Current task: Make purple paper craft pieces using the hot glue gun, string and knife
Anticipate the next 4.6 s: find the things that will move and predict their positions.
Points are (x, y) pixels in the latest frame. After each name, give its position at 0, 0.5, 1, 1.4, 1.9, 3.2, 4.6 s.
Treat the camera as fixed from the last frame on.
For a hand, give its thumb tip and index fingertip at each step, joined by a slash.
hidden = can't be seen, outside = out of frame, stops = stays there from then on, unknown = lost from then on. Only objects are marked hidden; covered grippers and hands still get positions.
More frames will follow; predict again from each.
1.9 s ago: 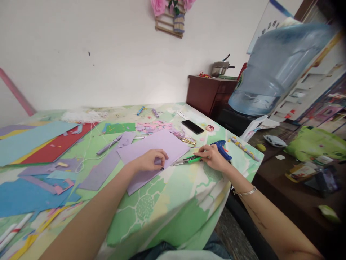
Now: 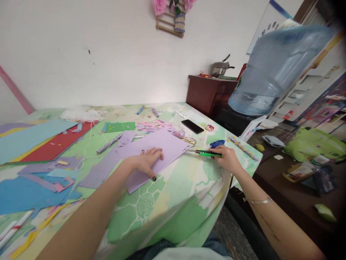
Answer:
green utility knife: (205, 153) (207, 155) (198, 154) (198, 153) (198, 150) (190, 161) (189, 161)
left hand: (153, 180)/(162, 161) (149, 183)/(164, 163) (155, 178)/(165, 163) (164, 166)/(167, 158) (174, 161)/(175, 162) (150, 175)/(156, 171) (149, 176)/(163, 169)
right hand: (214, 156)/(208, 151) (216, 158)/(209, 152) (209, 157)/(203, 151) (209, 154)/(202, 150) (209, 152)/(202, 147) (202, 161)/(192, 157) (201, 159)/(191, 156)

